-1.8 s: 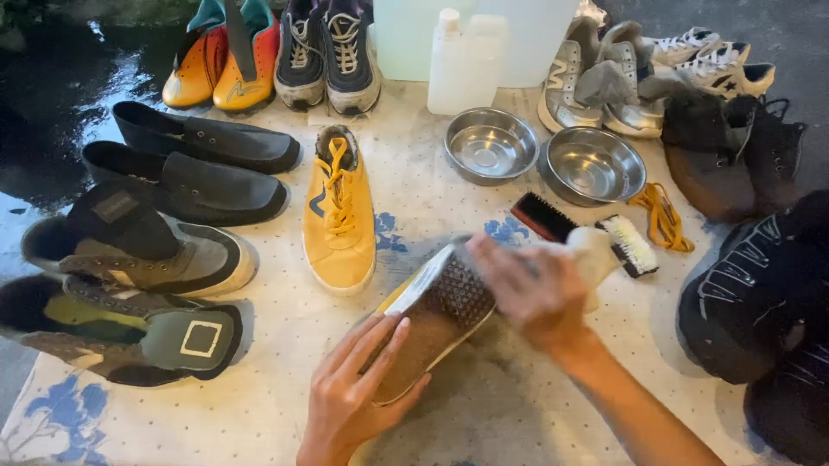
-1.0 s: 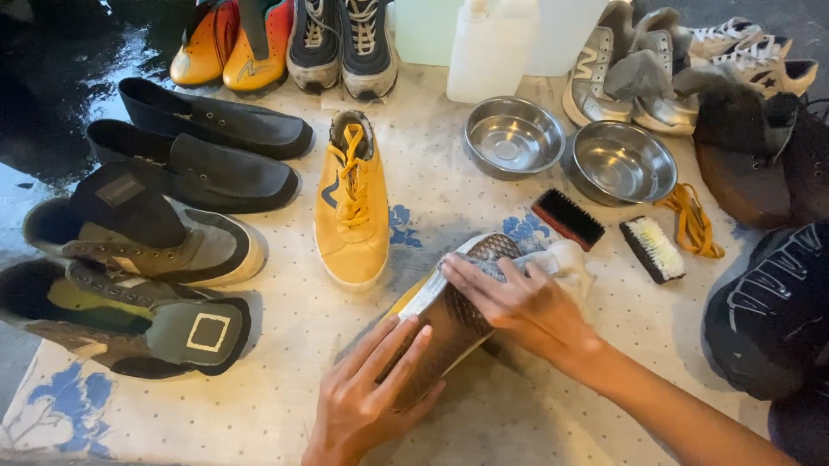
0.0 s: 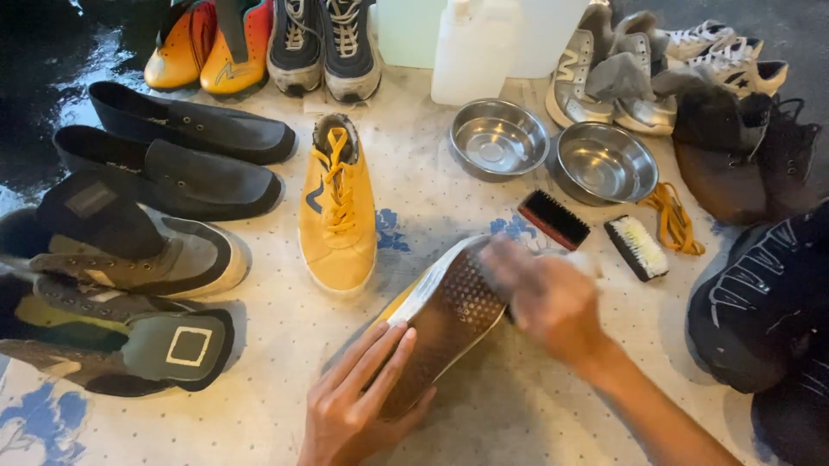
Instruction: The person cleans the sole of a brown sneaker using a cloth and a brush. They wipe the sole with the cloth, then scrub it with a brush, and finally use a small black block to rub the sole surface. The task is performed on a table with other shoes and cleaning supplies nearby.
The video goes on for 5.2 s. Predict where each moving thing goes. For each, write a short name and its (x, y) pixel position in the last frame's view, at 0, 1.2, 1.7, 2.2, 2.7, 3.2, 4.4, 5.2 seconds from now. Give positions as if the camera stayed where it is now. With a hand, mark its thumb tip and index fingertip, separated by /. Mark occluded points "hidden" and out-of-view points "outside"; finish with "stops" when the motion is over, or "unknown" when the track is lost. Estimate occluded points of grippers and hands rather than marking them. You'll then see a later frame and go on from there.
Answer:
grey cleaning cloth: (570, 269) (537, 280) (541, 312) (550, 315) (573, 276) (580, 326) (573, 323) (504, 334)
left hand: (429, 381)/(414, 336) (428, 385)/(410, 331) (427, 389)/(409, 333) (426, 387)/(404, 329) (428, 377)/(398, 323) (431, 378)/(400, 324) (429, 382)/(406, 330) (430, 381)/(407, 331)
right hand: (527, 261)/(490, 247) (523, 281)/(502, 258) (536, 263)/(494, 239) (540, 273)/(510, 245) (514, 266)/(507, 239) (537, 335)/(477, 326) (515, 346)/(469, 344) (477, 263)/(460, 250)

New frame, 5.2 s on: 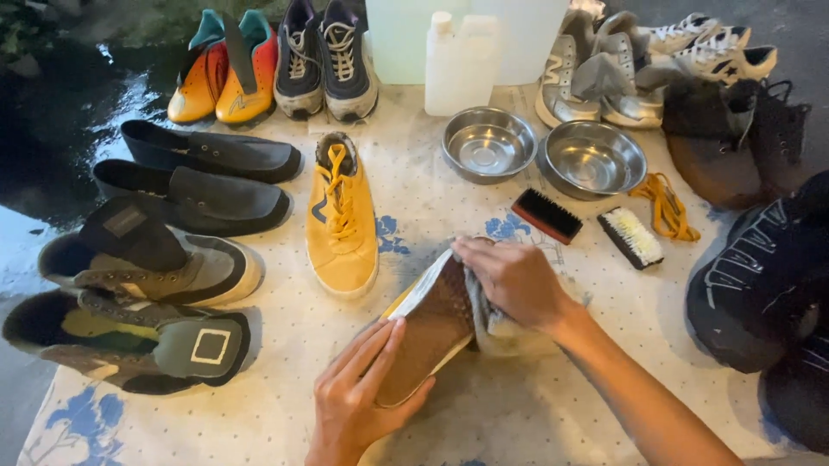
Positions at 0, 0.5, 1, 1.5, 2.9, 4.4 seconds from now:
grey cleaning cloth: (499, 326) (498, 310) (494, 327) (507, 314) (529, 366) (510, 371)
right hand: (469, 261)/(452, 250) (480, 245)/(467, 240) (475, 255)/(455, 252) (487, 239)/(458, 238) (522, 314)/(502, 287) (495, 330)/(471, 307)

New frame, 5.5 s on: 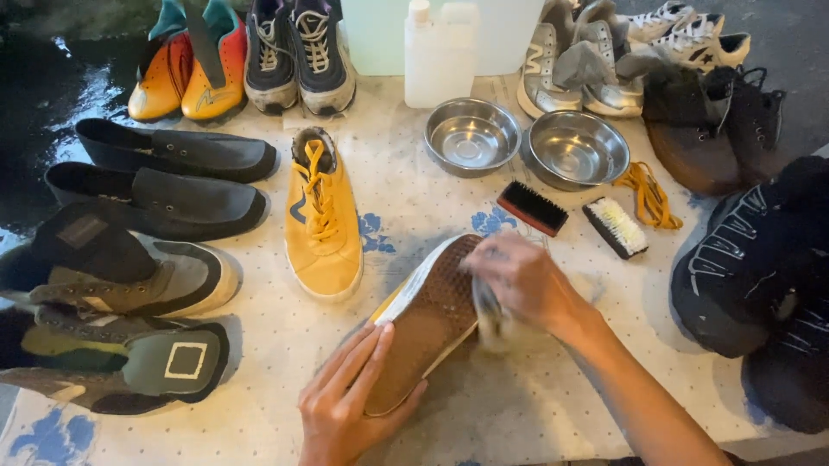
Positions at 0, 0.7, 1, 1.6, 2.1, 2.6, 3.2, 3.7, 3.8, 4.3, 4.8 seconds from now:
grey cleaning cloth: (492, 317) (547, 275) (545, 293) (546, 289) (540, 292) (538, 304) (508, 310) (508, 284) (499, 334) (527, 271) (520, 304)
right hand: (477, 261)/(466, 268) (456, 267)/(444, 273) (481, 258)/(448, 257) (477, 300)/(452, 303) (452, 314)/(447, 317) (463, 322)/(445, 330) (493, 280)/(480, 259) (512, 259)/(490, 235) (477, 302)/(453, 285) (508, 224)/(498, 214) (493, 272)/(475, 268)

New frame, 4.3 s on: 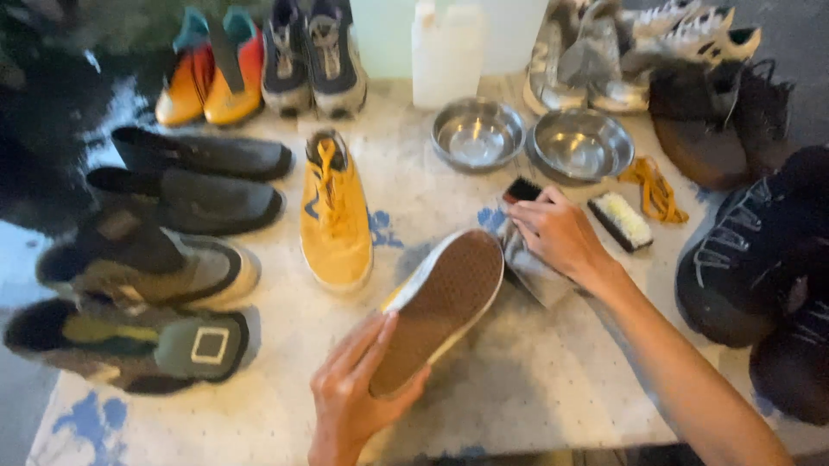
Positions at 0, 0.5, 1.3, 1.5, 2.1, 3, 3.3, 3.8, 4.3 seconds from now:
grey cleaning cloth: (534, 268) (526, 300) (537, 294) (527, 292) (547, 303) (497, 321) (522, 286) (502, 318) (481, 304)
right hand: (515, 223)/(505, 213) (500, 268)/(481, 264) (514, 255)/(493, 247) (501, 258)/(476, 234) (511, 268)/(489, 256) (489, 297)/(458, 293) (522, 238)/(502, 214) (483, 324)/(462, 316) (461, 271)/(442, 253)

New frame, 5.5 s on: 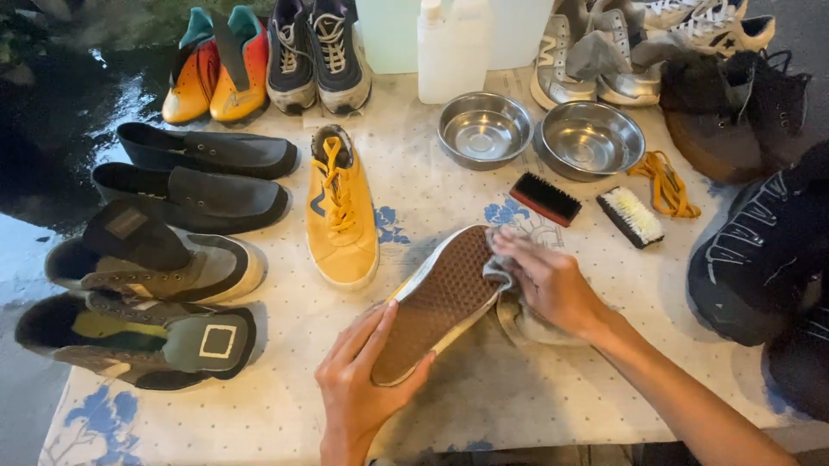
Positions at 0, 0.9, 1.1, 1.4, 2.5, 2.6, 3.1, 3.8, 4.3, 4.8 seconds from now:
yellow sneaker with brown sole: (433, 303) (433, 307) (434, 305) (433, 303) (438, 305) (435, 305) (437, 303) (432, 304) (444, 281) (446, 287)
grey cleaning cloth: (521, 295) (502, 283) (507, 279) (522, 290) (533, 265) (519, 263) (548, 353) (642, 303) stops
black brush with white bristles: (630, 216) (630, 216) (630, 216) (630, 216) (630, 216) (630, 216) (630, 216) (630, 216) (627, 209) (647, 179)
left hand: (429, 349)/(394, 305) (434, 353)/(394, 305) (433, 353)/(395, 306) (434, 355)/(395, 306) (432, 353)/(395, 308) (433, 354)/(396, 308) (430, 353)/(393, 303) (421, 345)/(377, 292) (432, 330)/(405, 270) (415, 373)/(434, 301)
right hand: (507, 267)/(493, 245) (467, 270)/(459, 242) (502, 302)/(466, 291) (525, 267)/(500, 261) (538, 235)/(523, 203) (509, 223)/(490, 220) (536, 353)/(520, 326) (627, 264)/(613, 248) (619, 230)/(657, 204) (657, 178)/(714, 130)

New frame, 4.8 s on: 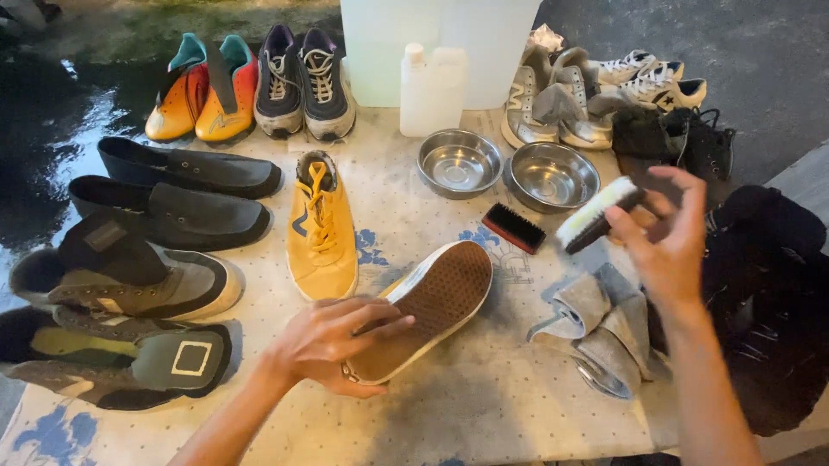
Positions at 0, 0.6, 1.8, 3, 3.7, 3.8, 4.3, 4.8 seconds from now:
black brush with white bristles: (600, 215) (458, 263) (453, 262) (444, 260) (441, 264) (471, 239) (464, 257) (456, 273)
left hand: (390, 392)/(411, 322) (392, 390)/(411, 322) (396, 377)/(405, 324) (393, 379)/(406, 329) (389, 377)/(405, 328) stops
right hand: (609, 215)/(653, 176) (448, 251)/(456, 229) (433, 289)/(435, 241) (423, 287)/(424, 242) (425, 292)/(420, 246) (448, 256)/(455, 218) (444, 273)/(451, 233) (433, 300)/(436, 251)

